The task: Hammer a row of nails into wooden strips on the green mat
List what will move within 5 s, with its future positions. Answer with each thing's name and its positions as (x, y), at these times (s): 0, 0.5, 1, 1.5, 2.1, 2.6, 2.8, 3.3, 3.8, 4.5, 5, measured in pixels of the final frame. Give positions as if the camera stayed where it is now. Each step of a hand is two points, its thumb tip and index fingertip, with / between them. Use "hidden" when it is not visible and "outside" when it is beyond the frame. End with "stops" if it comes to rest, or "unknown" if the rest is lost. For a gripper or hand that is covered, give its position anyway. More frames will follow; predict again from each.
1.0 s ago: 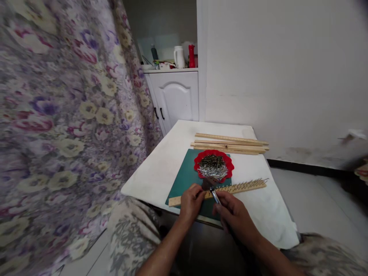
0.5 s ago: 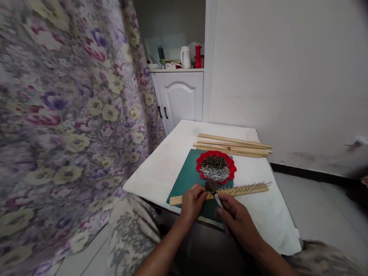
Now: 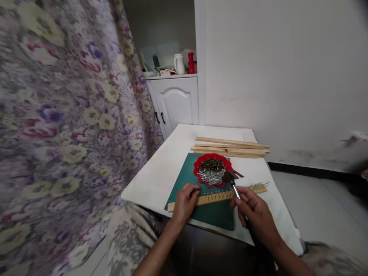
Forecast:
claw hammer: (237, 195) (241, 191) (241, 191) (238, 195) (234, 198) (233, 199) (232, 200) (227, 204) (218, 212) (233, 198) (240, 192)
metal nail: hidden hidden hidden (227, 198) (223, 200) (204, 197) (205, 197) (205, 198) (204, 200) (203, 198) hidden
left hand: (198, 191)/(202, 191) (213, 178)/(215, 180) (210, 177)/(213, 178) (224, 200)/(227, 207) (223, 202)/(221, 202) (202, 197)/(202, 201) (204, 198)/(204, 202) (204, 199)/(206, 203) (201, 202)/(203, 207) (202, 201)/(204, 203) (206, 178)/(208, 179)
right hand: (236, 197)/(232, 190) (240, 193)/(236, 187) (238, 193)/(236, 187) (231, 198)/(233, 187) (229, 202)/(228, 193) (228, 202)/(228, 193) (227, 203)/(227, 195) (224, 210)/(222, 201) (217, 219)/(213, 211) (232, 202)/(229, 196) (238, 194)/(235, 190)

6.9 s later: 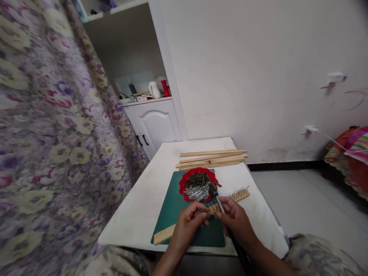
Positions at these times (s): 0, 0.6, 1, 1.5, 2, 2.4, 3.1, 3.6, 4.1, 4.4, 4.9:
claw hammer: (221, 205) (218, 211) (214, 215) (211, 218) (196, 229) (195, 231) (214, 211) (221, 205) (220, 204) (219, 207) (219, 209)
metal nail: (210, 214) (191, 213) (187, 219) (189, 219) (189, 221) (188, 222) hidden hidden hidden hidden hidden
metal nail: hidden hidden hidden hidden hidden hidden hidden hidden hidden (193, 193) (212, 217)
left hand: (209, 214)/(208, 212) (189, 213)/(191, 214) (185, 218)/(187, 222) (187, 219)/(190, 223) (186, 221)/(188, 228) (186, 222)/(188, 229) (182, 217)/(186, 217) (195, 196)/(198, 197) (192, 194)/(195, 197) (193, 195)/(195, 197) (209, 220)/(213, 224)
right hand: (215, 211)/(215, 202) (213, 217)/(213, 208) (211, 221)/(211, 211) (207, 226)/(207, 216) (193, 237)/(191, 228) (193, 238)/(191, 230) (212, 216)/(210, 208) (218, 208)/(216, 203) (218, 209)/(216, 204) (215, 213)/(214, 203) (213, 218)/(214, 204)

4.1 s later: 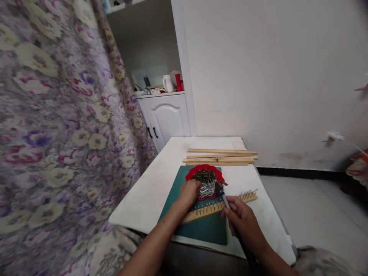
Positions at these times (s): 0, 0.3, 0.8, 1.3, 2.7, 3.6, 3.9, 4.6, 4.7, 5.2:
claw hammer: (226, 202) (225, 204) (225, 207) (225, 207) (213, 222) (201, 230) (209, 224) (213, 215) (213, 214) (228, 202)
metal nail: hidden (199, 188) (217, 214) (216, 215) (194, 215) (192, 218) (193, 215) hidden hidden hidden
left hand: (198, 188)/(200, 192) (198, 190)/(201, 192) (213, 216)/(217, 220) (214, 217)/(215, 217) (192, 216)/(195, 219) (189, 220)/(191, 226) (191, 216)/(194, 219) (189, 221)/(190, 214) (190, 221)/(192, 214) (189, 212)/(190, 208)
right hand: (224, 207)/(222, 202) (220, 210)/(220, 200) (218, 214)/(220, 202) (220, 212)/(220, 204) (210, 230)/(208, 220) (200, 239)/(196, 229) (207, 231)/(204, 222) (211, 223)/(208, 216) (212, 222)/(209, 215) (226, 206)/(224, 199)

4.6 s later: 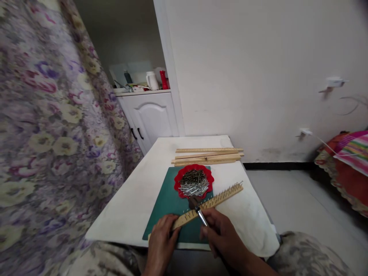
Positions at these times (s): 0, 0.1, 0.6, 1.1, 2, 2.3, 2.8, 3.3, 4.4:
claw hammer: (203, 219) (203, 218) (218, 204) (219, 202) (217, 204) (217, 206) (218, 207) (214, 210) (210, 216)
metal nail: hidden hidden hidden hidden (197, 198) (209, 214) (210, 216) (198, 216) (184, 217)
left hand: (179, 227)/(180, 220) (180, 227)/(182, 219) (179, 218)/(180, 213) (193, 192)/(195, 191) (197, 199)/(199, 202) (207, 216)/(209, 221) (208, 220)/(207, 216) (195, 218)/(195, 218) (182, 217)/(185, 220)
right hand: (202, 227)/(199, 221) (202, 226)/(200, 219) (216, 208)/(214, 201) (217, 207)/(215, 200) (210, 211)/(212, 200) (210, 213)/(212, 201) (214, 211)/(213, 203) (210, 217)/(209, 206) (205, 222)/(206, 212)

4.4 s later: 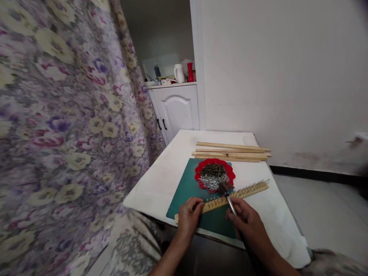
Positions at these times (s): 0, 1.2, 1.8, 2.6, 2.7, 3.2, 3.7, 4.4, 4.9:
claw hammer: (232, 206) (213, 217) (224, 210) (238, 197) (238, 197) (237, 198) (237, 201) (234, 204) (232, 206)
metal nail: hidden hidden hidden hidden hidden (206, 186) (225, 208) (217, 206) (203, 204)
left hand: (202, 203)/(204, 205) (201, 206)/(204, 211) (202, 206)/(204, 205) (205, 181)/(207, 183) (204, 181)/(207, 183) (205, 186)/(206, 190) (219, 206)/(219, 211) (216, 207)/(214, 207) (203, 206)/(203, 211)
right hand: (227, 211)/(227, 202) (212, 227)/(208, 213) (221, 217)/(219, 206) (234, 202)/(234, 195) (235, 202)/(233, 195) (232, 204)/(232, 193) (231, 206)/(231, 195) (229, 208)/(229, 197) (227, 211)/(227, 200)

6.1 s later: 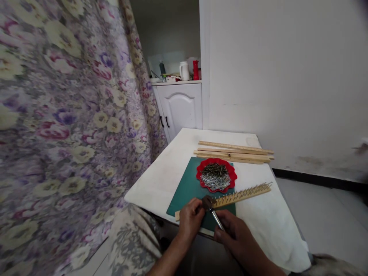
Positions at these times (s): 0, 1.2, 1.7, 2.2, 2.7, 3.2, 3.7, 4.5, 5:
claw hammer: (217, 219) (235, 204) (236, 203) (237, 202) (235, 204) (234, 206) (234, 207) (230, 209) (212, 216)
metal nail: hidden hidden hidden (205, 183) (224, 211) (225, 213) (196, 201) (200, 204) (200, 205)
left hand: (203, 208)/(204, 214) (201, 175)/(203, 176) (204, 174)/(204, 177) (202, 184)/(204, 187) (217, 212)/(220, 217) (225, 215)/(223, 215) (197, 202)/(197, 205) (198, 204)/(200, 207) (197, 207)/(200, 210)
right hand: (216, 232)/(212, 221) (231, 209)/(229, 200) (232, 208)/(230, 201) (232, 208)/(232, 198) (230, 212)/(230, 198) (229, 211)/(228, 201) (229, 211)/(229, 203) (226, 215)/(225, 204) (209, 227)/(205, 214)

